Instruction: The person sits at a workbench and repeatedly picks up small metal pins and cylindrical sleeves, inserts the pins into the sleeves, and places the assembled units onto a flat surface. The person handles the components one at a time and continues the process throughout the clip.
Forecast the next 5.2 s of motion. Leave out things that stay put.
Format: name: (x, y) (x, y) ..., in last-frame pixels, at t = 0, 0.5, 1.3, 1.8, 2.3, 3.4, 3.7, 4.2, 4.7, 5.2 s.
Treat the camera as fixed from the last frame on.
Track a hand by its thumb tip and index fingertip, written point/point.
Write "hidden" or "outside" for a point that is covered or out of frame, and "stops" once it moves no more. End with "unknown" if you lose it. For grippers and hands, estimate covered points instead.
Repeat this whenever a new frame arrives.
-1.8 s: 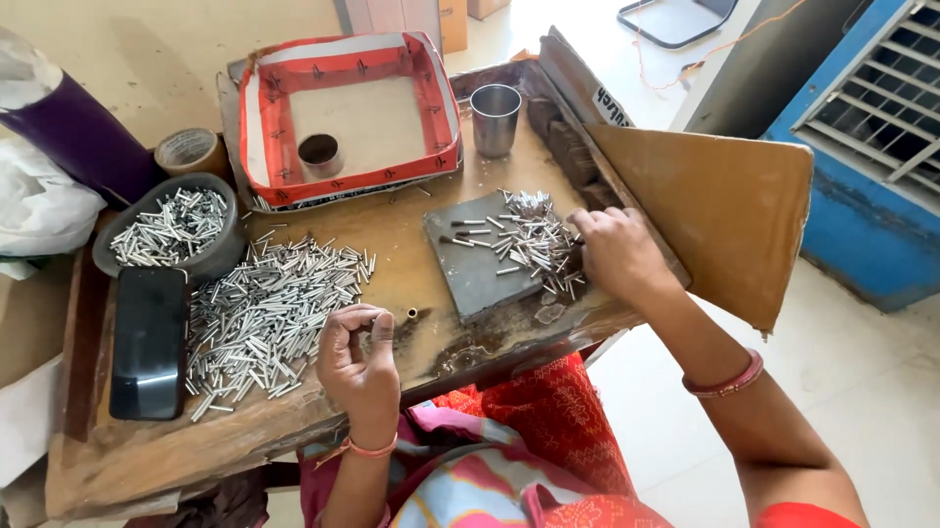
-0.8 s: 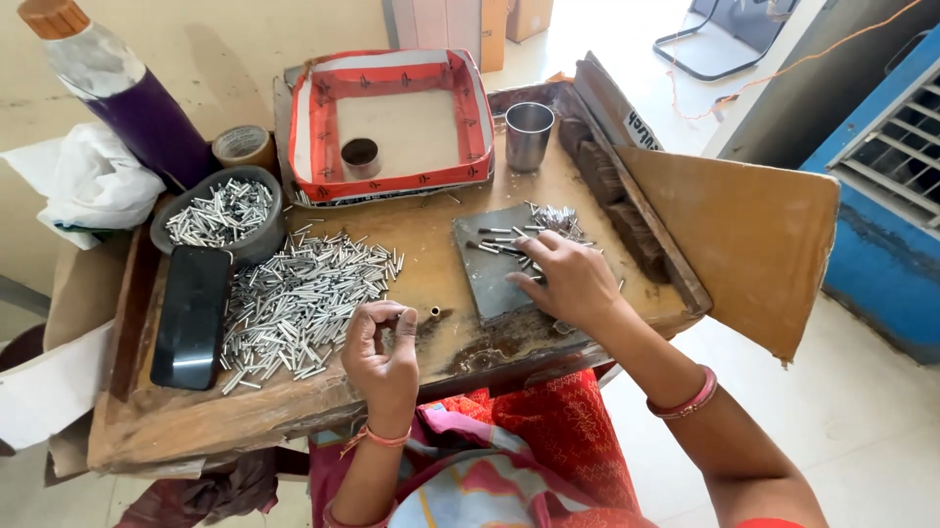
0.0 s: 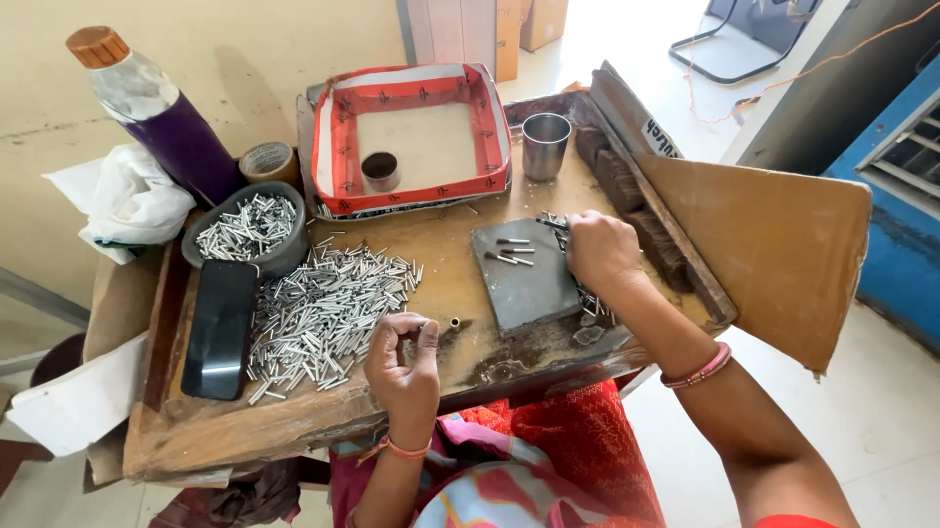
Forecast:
thin black-handled tool: (555, 224) (498, 228) (605, 370) (579, 375) (577, 378) (611, 399) (616, 402) (614, 398) (655, 301) (652, 339)
heap of metal sleeves with brown bristles: (585, 286) (602, 256) stops
metal sleeve with brown bristle tip: hidden hidden hidden (558, 369) (558, 370) (584, 393) (580, 392) (579, 392) (528, 277) (510, 276)
left hand: (433, 324)/(425, 329) (434, 324)/(425, 329) (533, 351)/(527, 349) (543, 351)/(544, 354) (551, 359)/(550, 359) (572, 388)/(581, 380) (571, 388)/(574, 381) (580, 396)/(578, 386) (527, 278)/(527, 271) (612, 331)/(608, 324)
right hand: (568, 237)/(572, 233) (518, 241)/(522, 235) (620, 386)/(599, 355) (597, 394)/(577, 360) (591, 391)/(576, 363) (582, 400)/(588, 386) (586, 398)/(594, 393) (591, 400)/(596, 394) (658, 312)/(657, 296) (617, 334)/(623, 326)

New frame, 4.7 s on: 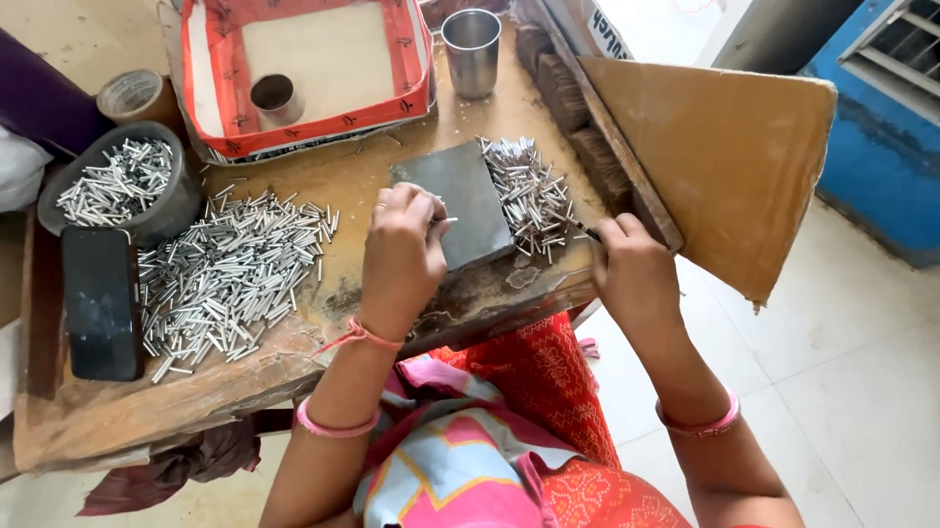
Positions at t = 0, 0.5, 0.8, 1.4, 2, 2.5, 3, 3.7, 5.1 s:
thin black-handled tool: (590, 235) (581, 284) (544, 282) (529, 310) (556, 340) (563, 342) (562, 346) (562, 244) (530, 299)
metal sleeve with brown bristle tip: (445, 220) (424, 222) stops
metal sleeve with brown bristle tip: hidden (543, 269) (507, 289) (506, 300) (511, 313) (528, 329) (522, 333) (450, 225) (428, 227)
left hand: (442, 223)/(439, 215) (539, 277)/(534, 270) (499, 291)/(500, 287) (498, 292)/(498, 291) (503, 312)/(502, 310) (515, 331)/(522, 324) (509, 322)/(507, 321) (453, 230)/(450, 218) (487, 290)/(484, 287)
right hand: (596, 245)/(596, 226) (547, 277)/(553, 269) (552, 288)/(540, 267) (536, 315)/(522, 284) (530, 334)/(528, 314) (527, 337)/(535, 322) (531, 337)/(538, 328) (558, 250)/(563, 235) (545, 313)/(527, 284)

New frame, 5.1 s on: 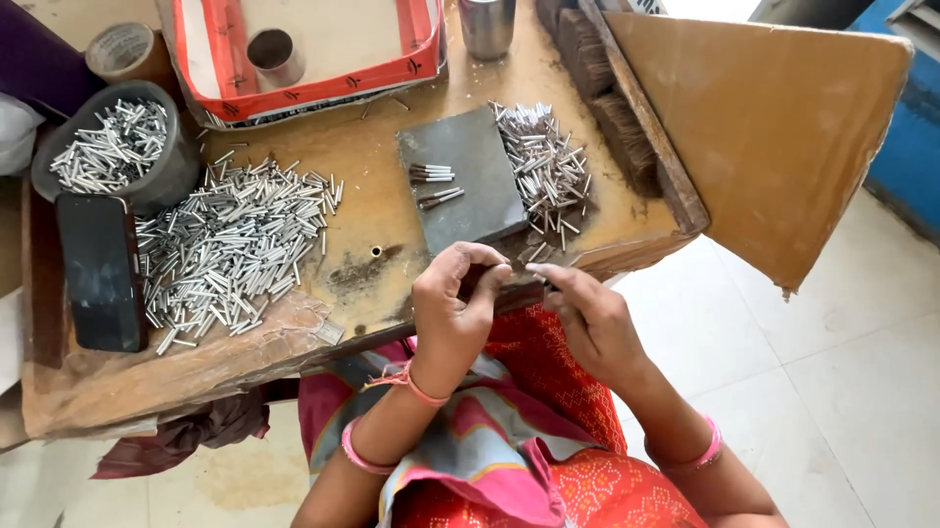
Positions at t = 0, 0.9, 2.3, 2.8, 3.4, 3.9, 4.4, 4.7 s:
thin black-handled tool: (545, 283) (537, 312) (587, 314) (543, 254) (560, 262) (533, 289) (544, 302) (587, 295)
metal sleeve with brown bristle tip: (513, 265) (491, 292) (532, 314) (470, 225) (428, 211) stops
metal sleeve with brown bristle tip: hidden hidden hidden hidden (518, 283) (519, 281) (525, 289) (545, 296)
left hand: (500, 272)/(496, 268) (488, 289)/(485, 284) (524, 321)/(521, 310) (471, 239)/(473, 229) (513, 280)/(506, 276) (502, 266)/(503, 267) (518, 285)/(513, 285) (532, 300)/(515, 296)
right hand: (560, 298)/(543, 267) (541, 323)/(526, 297) (557, 304)/(555, 309) (547, 262)/(545, 244) (541, 256)/(542, 230) (547, 299)/(530, 270) (549, 310)/(533, 276) (562, 299)/(562, 275)

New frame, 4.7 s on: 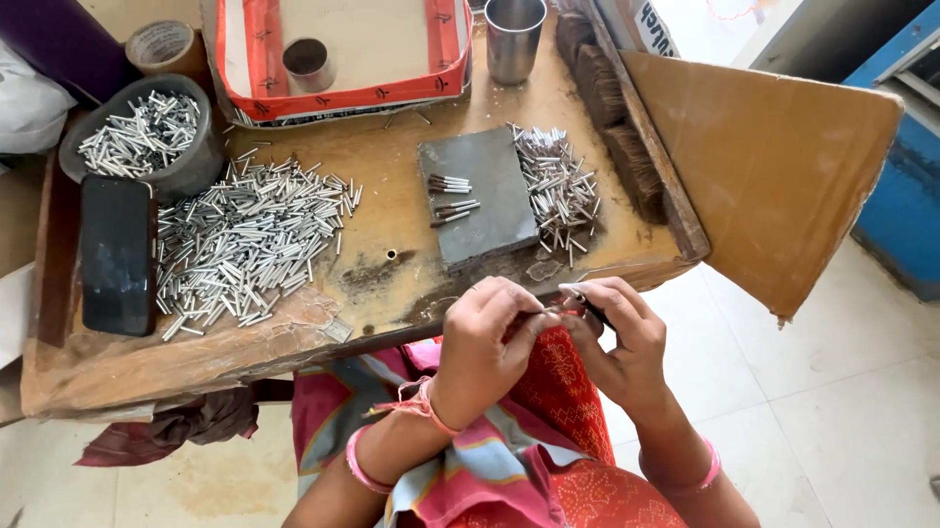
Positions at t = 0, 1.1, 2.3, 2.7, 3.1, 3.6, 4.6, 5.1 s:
thin black-handled tool: (595, 311) (618, 306) (562, 325) (569, 335) (569, 352) (580, 354) (587, 256) (618, 264)
metal sleeve with brown bristle tip: (555, 309) (577, 350) (528, 295) (517, 303) (532, 328) (544, 338) (471, 227) (460, 228)
left hand: (542, 312)/(527, 307) (584, 370)/(574, 360) (531, 301)/(529, 299) (516, 303)/(512, 300) (531, 325)/(524, 330) (529, 326)/(527, 324) (476, 234)/(473, 224) (570, 284)/(579, 252)
right hand: (570, 313)/(572, 290) (628, 321)/(595, 274) (547, 316)/(541, 281) (545, 325)/(539, 306) (540, 346)/(547, 333) (552, 345)/(554, 340) (586, 256)/(590, 245) (592, 269)/(587, 260)

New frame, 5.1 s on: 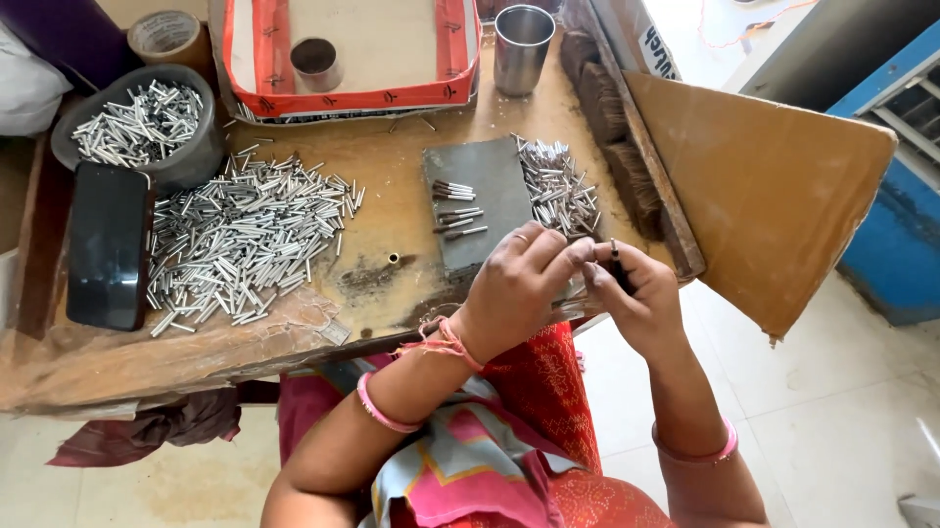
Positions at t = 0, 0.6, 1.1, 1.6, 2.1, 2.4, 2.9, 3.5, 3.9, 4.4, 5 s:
thin black-handled tool: (618, 267) (553, 303) (568, 327) (574, 341) (585, 360) (592, 362) (584, 373) (585, 394) (584, 384) (579, 380) (572, 371)
metal sleeve with brown bristle tip: (590, 257) (537, 292) (538, 304) (533, 314) (555, 338) (555, 341) (552, 348) (552, 353) (553, 349) (551, 341) (551, 339)
left hand: (571, 285)/(582, 253) (521, 278)/(517, 278) (528, 294)/(526, 293) (520, 303)/(515, 301) (543, 338)/(546, 333) (541, 335)/(542, 331) (544, 343)/(542, 336) (546, 352)/(539, 353) (550, 351)/(547, 351) (552, 348)/(549, 347) (549, 342)/(547, 341)
right hand: (592, 271)/(587, 262) (564, 309)/(552, 286) (557, 316)/(552, 282) (553, 334)/(549, 314) (552, 349)/(559, 338) (558, 347)/(567, 343) (552, 358)/(559, 352) (553, 371)/(559, 365) (555, 365)/(562, 361) (548, 367)/(554, 361) (542, 367)/(544, 364)

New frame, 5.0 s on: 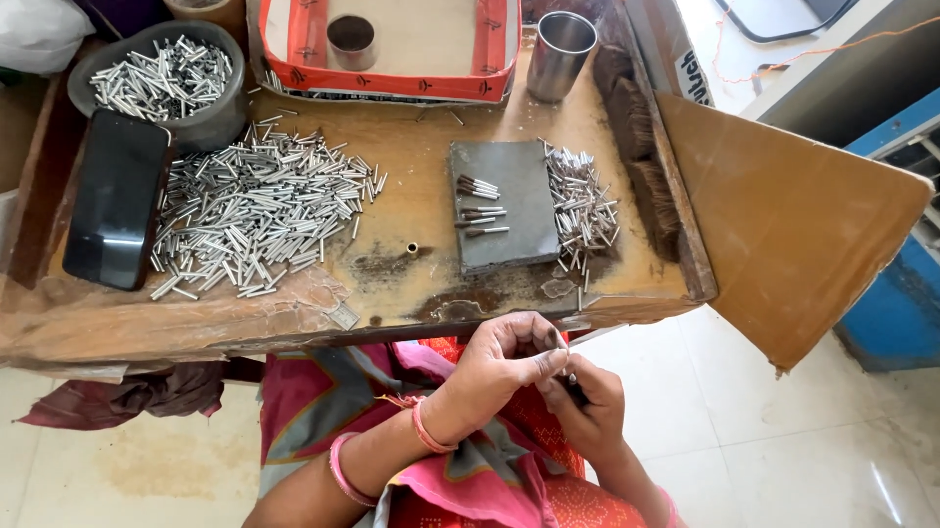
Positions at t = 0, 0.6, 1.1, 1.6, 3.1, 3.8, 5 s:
thin black-handled tool: (573, 387) (620, 393) (596, 395) (602, 396) (606, 338) (594, 335) (561, 346)
metal sleeve with brown bristle tip: (560, 352) (573, 376) (565, 371) (558, 373) (568, 317) (478, 238) (478, 238)
left hand: (560, 354)/(558, 354) (561, 368)/(553, 361) (557, 369)/(554, 361) (557, 362)/(551, 355) (568, 329)/(560, 319) (525, 316)/(531, 292) (549, 327)/(546, 326)
right hand: (543, 379)/(546, 377) (588, 381)/(594, 365) (564, 383)/(569, 371) (569, 377)/(576, 377) (567, 325)/(577, 320) (596, 329)/(586, 297) (557, 355)/(557, 315)

